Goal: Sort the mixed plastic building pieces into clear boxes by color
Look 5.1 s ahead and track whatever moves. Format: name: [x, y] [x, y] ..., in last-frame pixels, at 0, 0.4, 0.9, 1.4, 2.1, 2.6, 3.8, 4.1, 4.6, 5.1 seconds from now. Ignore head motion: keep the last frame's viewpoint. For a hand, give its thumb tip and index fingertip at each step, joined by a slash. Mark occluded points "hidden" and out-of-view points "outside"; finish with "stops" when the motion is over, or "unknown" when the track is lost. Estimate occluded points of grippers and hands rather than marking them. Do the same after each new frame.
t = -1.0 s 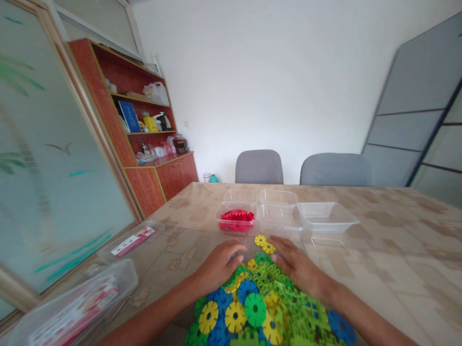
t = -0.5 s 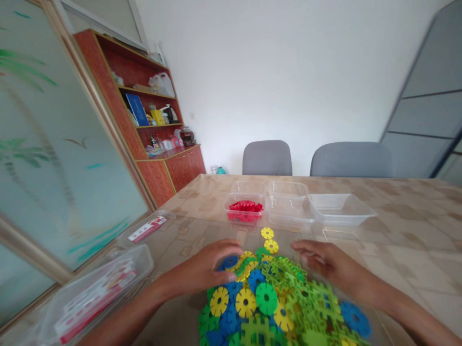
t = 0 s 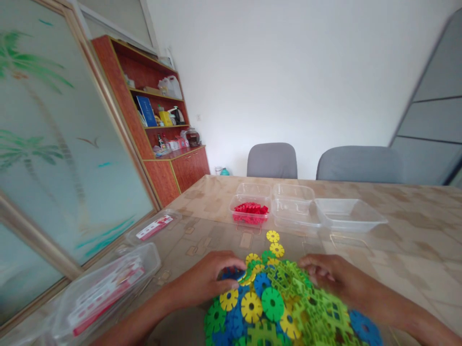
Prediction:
green snowflake disc: [272, 304] [272, 304] [272, 304] [272, 304] [273, 304] [272, 306] [287, 268] [305, 223] [298, 218] [298, 218]
green snowflake disc: hidden hidden [241, 262] [229, 275] [216, 281] [206, 287] [270, 265] [294, 220] [286, 216] [286, 216]
left hand: [243, 284]/[249, 273] [236, 268]/[245, 266] [240, 262]/[238, 268] [228, 271]/[227, 274] [211, 341]/[214, 308] [216, 305]/[211, 296] [281, 281]/[266, 268] [262, 257]/[264, 247] [230, 251]/[236, 250] [267, 255]/[275, 253]
right hand: [306, 275]/[299, 278] [304, 275]/[302, 281] [301, 276]/[300, 282] [298, 267]/[297, 274] [278, 314]/[265, 296] [276, 304]/[289, 304] [276, 277]/[277, 276] [296, 222]/[300, 228] [311, 214]/[307, 216] outside/[363, 319]

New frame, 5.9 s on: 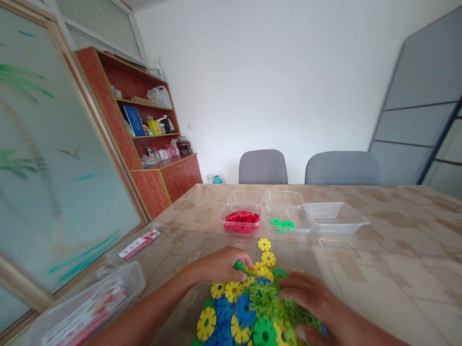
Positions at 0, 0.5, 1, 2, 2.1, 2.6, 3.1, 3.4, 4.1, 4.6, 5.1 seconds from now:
green snowflake disc: [240, 266] [238, 263] [231, 265] [223, 286] [224, 282] [235, 268] [272, 209] [275, 224] stops
green snowflake disc: hidden hidden hidden [248, 282] [250, 280] [262, 272] [291, 212] [290, 227] stops
bunch of lime green square pieces: hidden hidden hidden hidden hidden hidden hidden hidden [275, 323] [277, 325] [268, 334]
left hand: [246, 280]/[254, 273] [249, 281]/[253, 273] [241, 275]/[247, 276] [227, 283]/[233, 284] [224, 291]/[233, 284] [234, 266]/[240, 263] [278, 204]/[277, 203] [282, 207]/[282, 207] outside/[264, 315] outside/[289, 305] outside/[288, 312]
right hand: [301, 333]/[277, 299] [306, 305]/[296, 307] [271, 269]/[273, 284] [259, 291]/[255, 285] [256, 287]/[258, 284] [263, 271]/[269, 272] [294, 207]/[292, 213] [304, 214]/[299, 216] [328, 305]/[321, 293] [319, 283]/[314, 283] [300, 296]/[301, 290]

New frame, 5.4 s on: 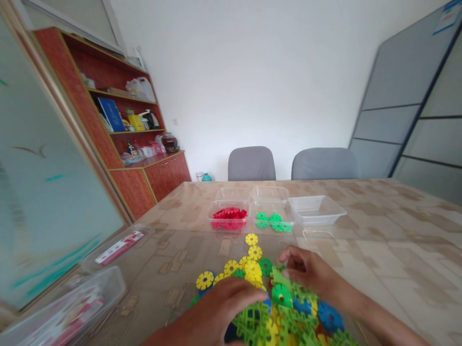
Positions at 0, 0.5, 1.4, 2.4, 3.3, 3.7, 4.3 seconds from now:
bunch of lime green square pieces: [252, 321] [253, 288] [274, 271] [292, 262] [231, 187] [230, 186] [230, 201]
left hand: outside/[270, 299] [250, 310]/[260, 262] [274, 289]/[277, 247] [291, 280]/[292, 237] [237, 192]/[237, 186] [233, 190]/[232, 186] [224, 267]/[232, 249]
right hand: [282, 273]/[283, 269] [291, 260]/[289, 270] [320, 315]/[303, 284] [294, 245]/[286, 251] [295, 248]/[286, 242] [297, 251]/[287, 252] [306, 278]/[311, 289]

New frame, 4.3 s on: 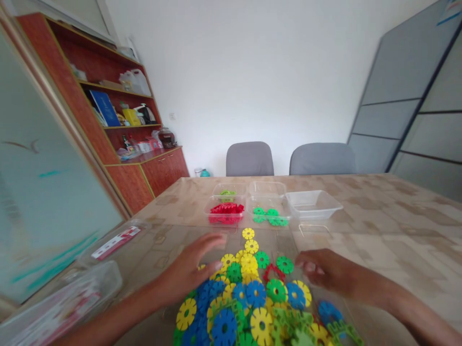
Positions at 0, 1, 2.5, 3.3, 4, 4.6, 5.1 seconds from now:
bunch of lime green building pieces: hidden [290, 295] [285, 291] [282, 320] [286, 323] [285, 286] [285, 275]
left hand: [221, 260]/[228, 243] [231, 292]/[237, 294] outside/[241, 305] [242, 292]/[250, 273] [246, 288]/[256, 270] [253, 280]/[262, 267] [253, 270]/[261, 260]
right hand: [300, 270]/[306, 280] [287, 277]/[303, 294] [288, 296]/[285, 283] outside/[280, 309] [298, 345]/[272, 308] [289, 295]/[273, 273] [284, 273]/[274, 257]

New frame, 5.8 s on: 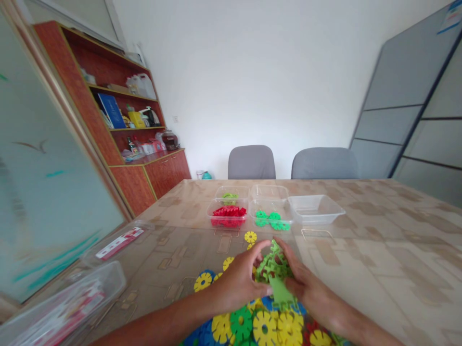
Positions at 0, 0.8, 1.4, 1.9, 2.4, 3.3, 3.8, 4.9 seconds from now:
bunch of lime green building pieces: [276, 273] [272, 271] [237, 186] [239, 192] [238, 197] stops
left hand: [270, 294]/[271, 243] [268, 289]/[271, 268] [239, 189]/[235, 172] [240, 188]/[239, 185] [242, 194]/[242, 190] [225, 182]/[225, 178] [240, 196]/[240, 192] outside
right hand: [286, 283]/[274, 240] [281, 276]/[277, 259] [289, 248]/[284, 246] [290, 248]/[286, 248] [286, 258]/[286, 263] [297, 257]/[294, 257] [299, 257]/[296, 262] outside/[318, 310]

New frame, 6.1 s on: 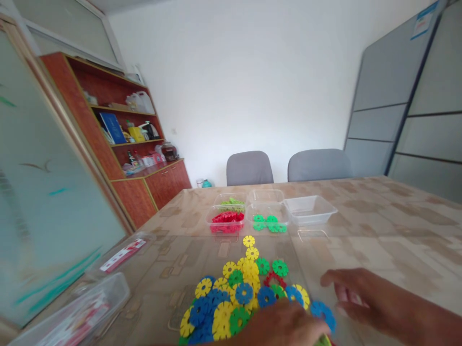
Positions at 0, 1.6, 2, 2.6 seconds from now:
small bunch of lime green pieces: [321, 339] [229, 203] stops
left hand: outside/[325, 339] [235, 194]/[234, 190] [250, 263]/[262, 249] unknown

